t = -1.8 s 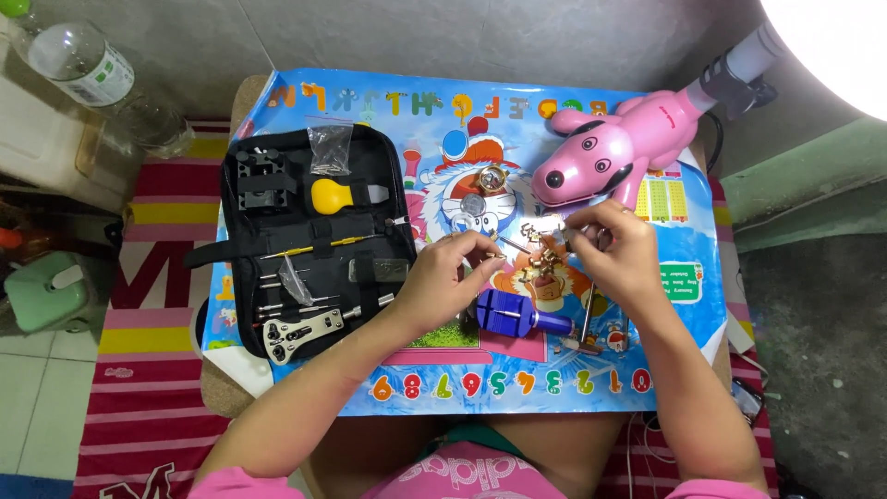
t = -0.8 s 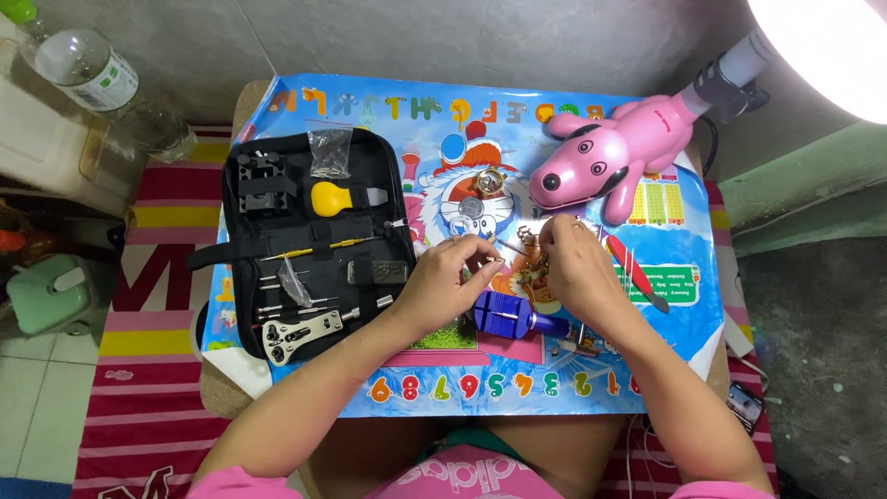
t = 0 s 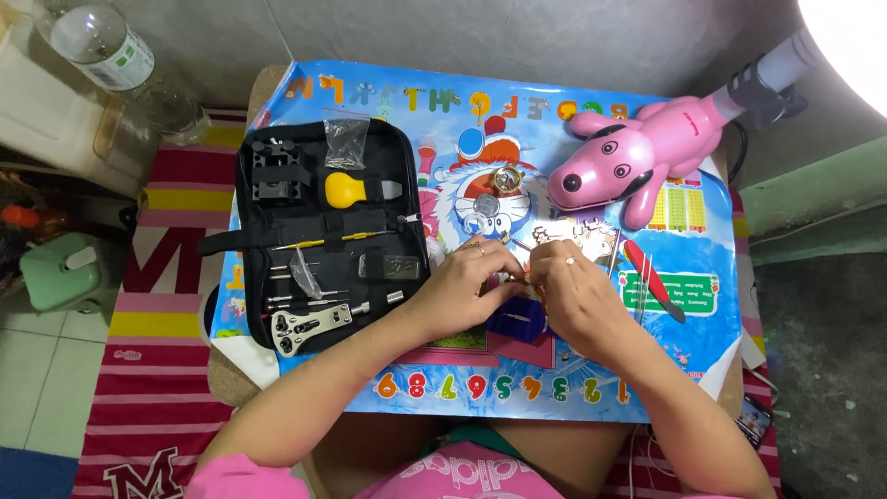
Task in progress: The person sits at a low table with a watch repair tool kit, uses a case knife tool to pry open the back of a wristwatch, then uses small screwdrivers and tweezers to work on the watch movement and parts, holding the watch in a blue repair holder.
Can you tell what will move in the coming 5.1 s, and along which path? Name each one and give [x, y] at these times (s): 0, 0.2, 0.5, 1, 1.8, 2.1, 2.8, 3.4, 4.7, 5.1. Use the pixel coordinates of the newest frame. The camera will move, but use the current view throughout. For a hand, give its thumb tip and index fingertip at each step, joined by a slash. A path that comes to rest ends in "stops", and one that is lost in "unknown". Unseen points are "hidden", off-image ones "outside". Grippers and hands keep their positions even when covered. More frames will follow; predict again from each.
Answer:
right hand: [545, 259]/[528, 279] [542, 260]/[527, 281] [543, 256]/[535, 258] [542, 266]/[536, 264] [544, 275]/[539, 275] [542, 276]/[539, 276] [533, 278]/[530, 278] [532, 279]/[530, 280] [530, 276]/[524, 274] [528, 279]/[523, 277]

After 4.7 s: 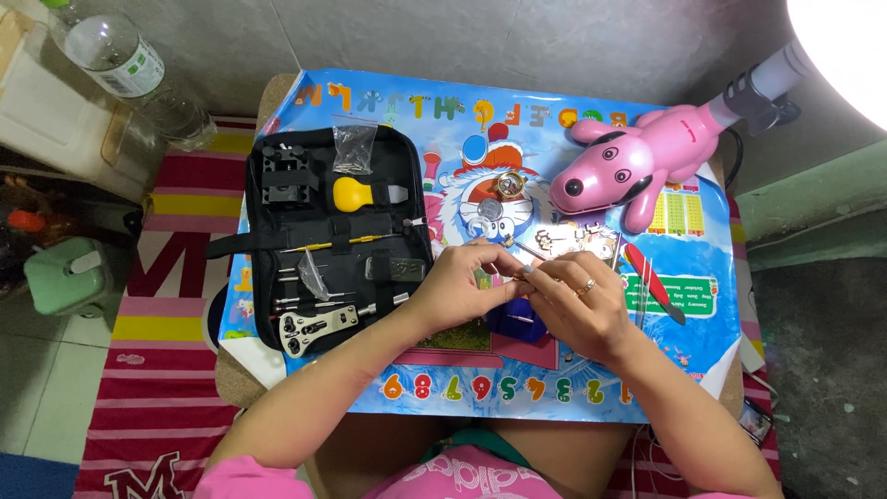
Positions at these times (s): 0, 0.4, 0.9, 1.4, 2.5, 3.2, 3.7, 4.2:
small metal watch band piece: [524, 273] [524, 275] [525, 277] [521, 274] [505, 256] [520, 277] [505, 268] [494, 266]
blue watch link remover holder: [518, 323] [518, 323] [518, 323] [518, 323] [526, 300] [534, 299] [523, 303] [523, 303]
left hand: [527, 288]/[521, 276] [525, 285]/[524, 278] [529, 286]/[532, 275] [525, 281]/[528, 280] [518, 258]/[509, 257] [524, 282]/[521, 277] [517, 277]/[505, 272] [516, 270]/[503, 271]
right hand: [530, 275]/[524, 273] [528, 278]/[523, 276] [531, 277]/[525, 278] [532, 277]/[520, 275] [562, 259]/[576, 241] [677, 234]/[700, 232] [667, 312]/[680, 299] [668, 296]/[670, 284]

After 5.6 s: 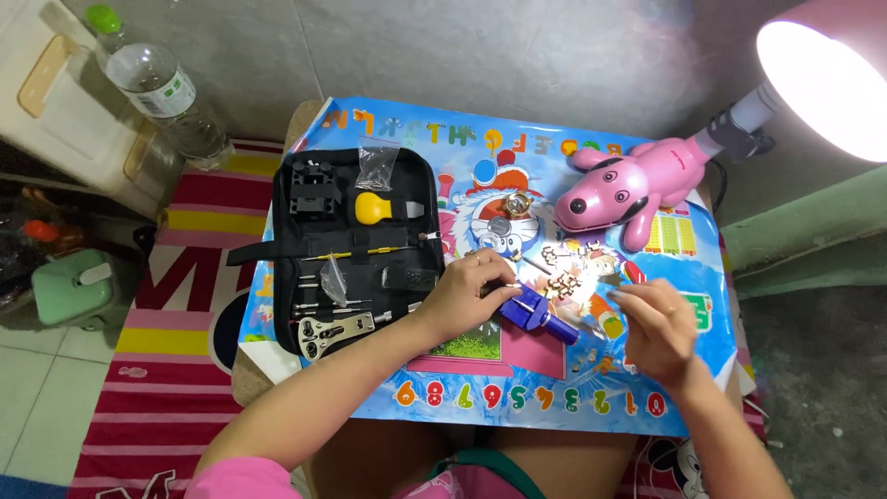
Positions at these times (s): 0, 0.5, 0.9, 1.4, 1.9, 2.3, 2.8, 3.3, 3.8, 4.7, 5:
small metal watchmaker's hammer: [601, 310] [560, 301] [555, 295] stops
right hand: [624, 301]/[610, 295] [592, 300]/[579, 293] [588, 298]/[571, 290] [602, 298]/[586, 291] [594, 297]/[581, 294] stops

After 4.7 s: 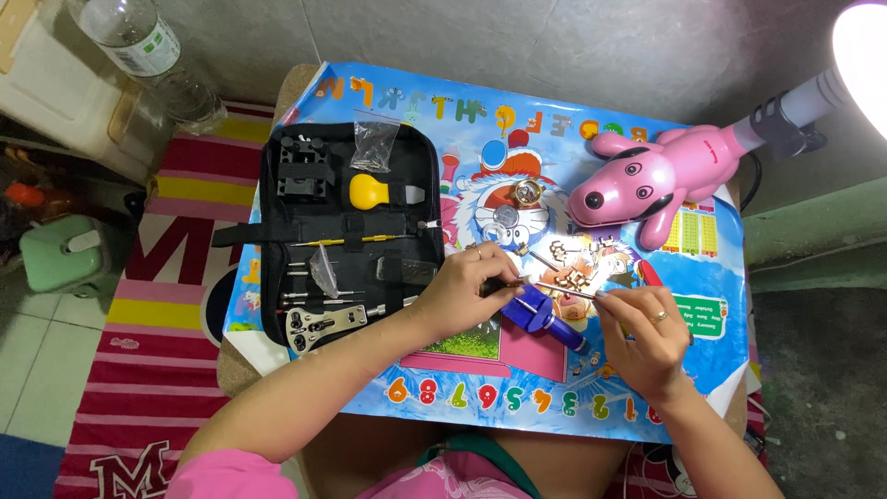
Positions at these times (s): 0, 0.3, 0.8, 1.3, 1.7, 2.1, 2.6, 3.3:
right hand: [602, 292]/[596, 295] [601, 294]/[596, 295] [609, 293]/[603, 292] [599, 291]/[592, 291] [603, 293]/[595, 292] [602, 289]/[596, 292] [602, 291]/[593, 294] [622, 287]/[618, 289]

